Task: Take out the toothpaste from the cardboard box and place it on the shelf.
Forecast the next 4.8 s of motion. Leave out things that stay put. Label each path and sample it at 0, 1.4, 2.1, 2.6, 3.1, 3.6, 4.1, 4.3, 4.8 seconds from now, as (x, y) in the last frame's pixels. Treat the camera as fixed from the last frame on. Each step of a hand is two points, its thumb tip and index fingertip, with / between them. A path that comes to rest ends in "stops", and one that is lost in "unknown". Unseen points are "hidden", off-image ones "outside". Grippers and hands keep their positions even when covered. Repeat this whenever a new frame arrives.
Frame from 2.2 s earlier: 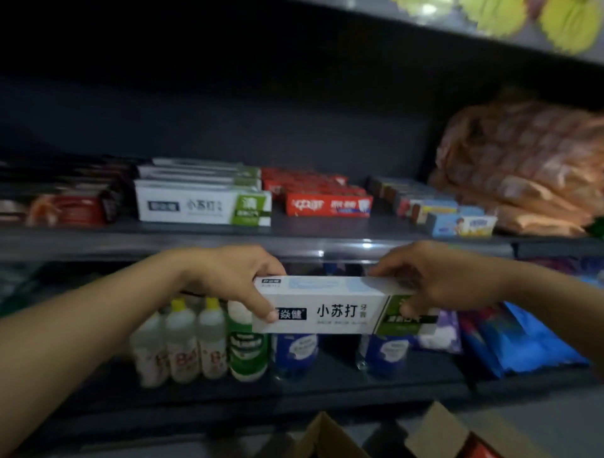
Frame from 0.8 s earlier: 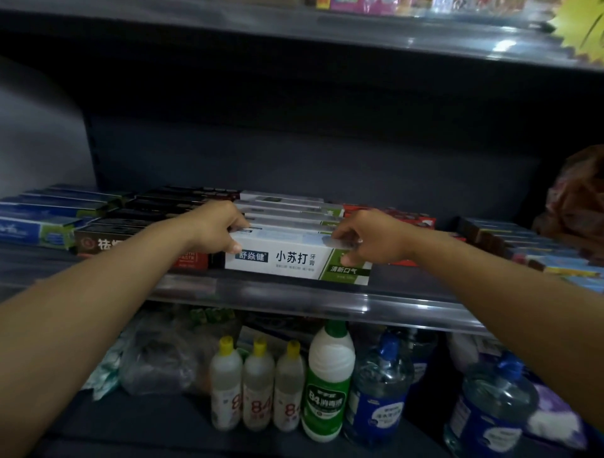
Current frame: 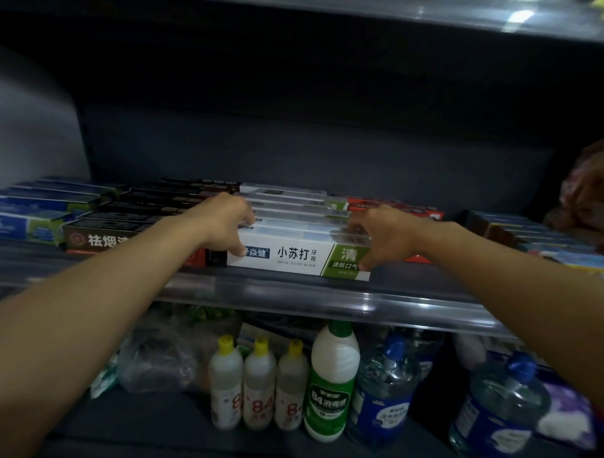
white and green toothpaste box: hidden outside outside outside outside outside (453, 319) (411, 284) (323, 242)
left hand: (248, 253)/(252, 217) outside/(484, 416) outside outside outside outside (438, 330)/(430, 299) (348, 272)/(345, 245) (263, 249)/(261, 210)
right hand: (358, 267)/(347, 236) outside/(511, 396) outside outside outside outside/(529, 379) (481, 404)/(470, 356) (475, 341)/(476, 305) (377, 261)/(360, 230)

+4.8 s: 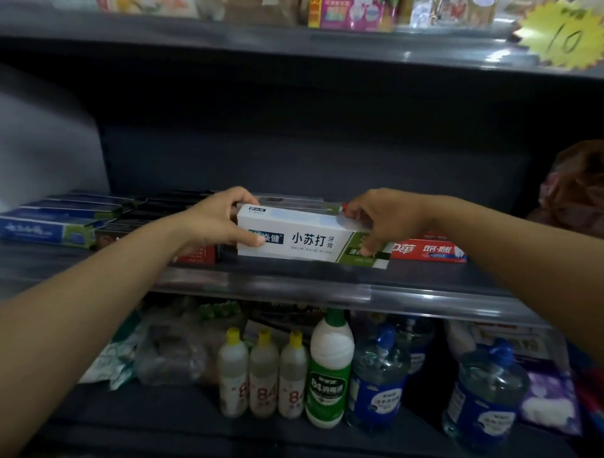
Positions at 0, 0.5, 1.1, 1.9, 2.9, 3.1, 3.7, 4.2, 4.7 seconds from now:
white and green toothpaste box: (314, 238) (307, 253) (304, 255) (296, 240) stops
white and green toothpaste box: outside outside outside outside outside outside outside outside (362, 271)
left hand: (264, 245)/(262, 213) (256, 259)/(252, 239) (277, 246)/(272, 208) outside outside outside outside (414, 423)/(435, 398) (296, 263)/(304, 238)
right hand: (360, 253)/(347, 228) (342, 262)/(335, 236) (357, 260)/(349, 229) outside outside outside outside outside/(534, 451) (430, 259)/(407, 250)

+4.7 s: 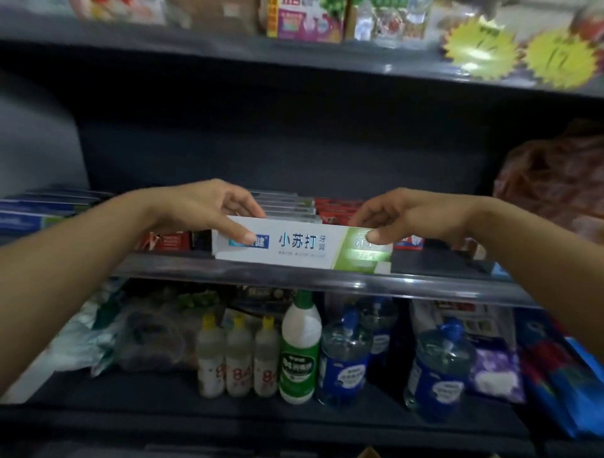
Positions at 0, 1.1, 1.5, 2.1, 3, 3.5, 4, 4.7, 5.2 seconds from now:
white and green toothpaste box: (302, 246) (278, 238) (276, 240) (271, 244) stops
left hand: (253, 243)/(263, 223) (221, 237)/(225, 213) (221, 238)/(224, 215) (215, 238)/(220, 215) (219, 245)/(208, 231) (299, 275)/(306, 236) outside outside outside
right hand: (370, 240)/(353, 233) (325, 234)/(317, 218) (321, 235)/(314, 219) (314, 243)/(308, 228) (315, 250)/(307, 229) (351, 268)/(344, 230) outside/(392, 453) outside outside

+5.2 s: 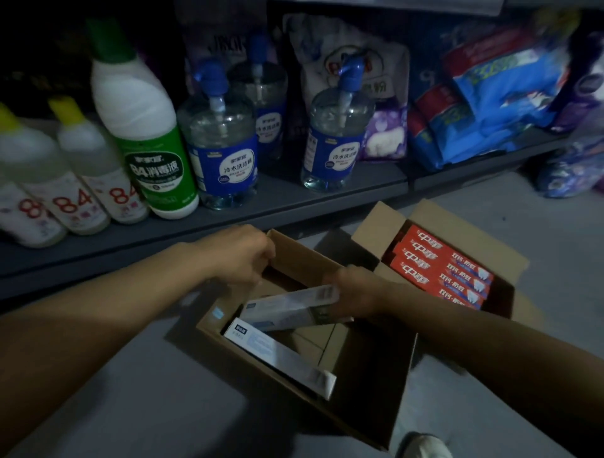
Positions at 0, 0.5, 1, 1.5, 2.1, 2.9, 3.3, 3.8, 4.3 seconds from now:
white and green toothpaste box: (294, 308) (310, 223) hidden hidden hidden outside outside outside outside
left hand: (263, 282)/(275, 261) (240, 222)/(246, 197) outside unknown
right hand: (325, 309)/(322, 294) (329, 177)/(327, 175) unknown

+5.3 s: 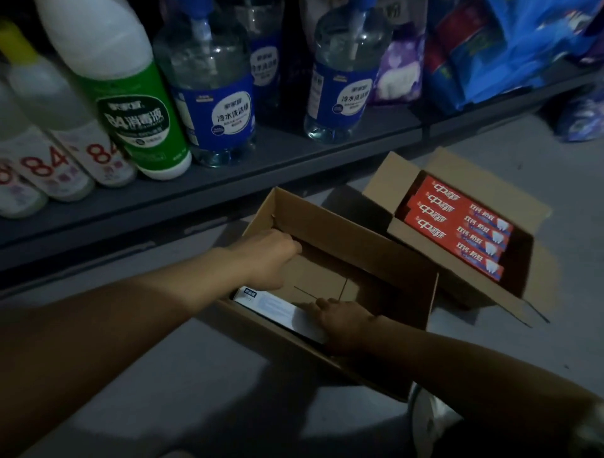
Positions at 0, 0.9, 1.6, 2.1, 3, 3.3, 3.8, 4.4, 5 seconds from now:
white and green toothpaste box: (283, 314) (305, 249) hidden hidden hidden hidden hidden hidden hidden
left hand: (278, 275)/(295, 258) (263, 225)/(277, 205) unknown
right hand: (312, 343)/(300, 299) (355, 258)/(332, 228) unknown

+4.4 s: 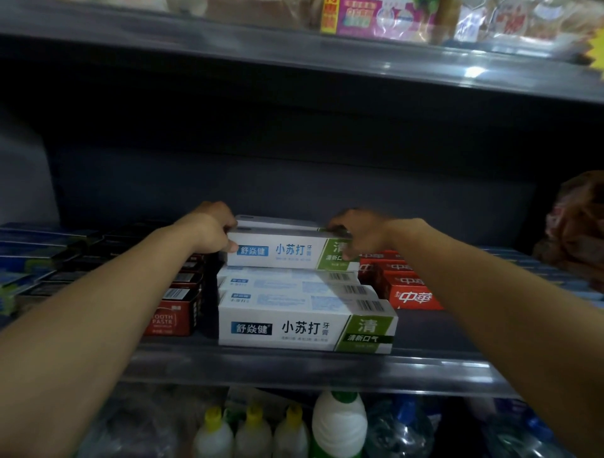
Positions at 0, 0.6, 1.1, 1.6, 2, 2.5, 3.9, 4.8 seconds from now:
left hand: (236, 247)/(233, 231) (280, 231)/(276, 205) (478, 324)/(480, 305) outside outside outside outside outside
right hand: (341, 259)/(326, 236) (354, 258)/(340, 233) (533, 346)/(508, 315) outside outside outside outside outside

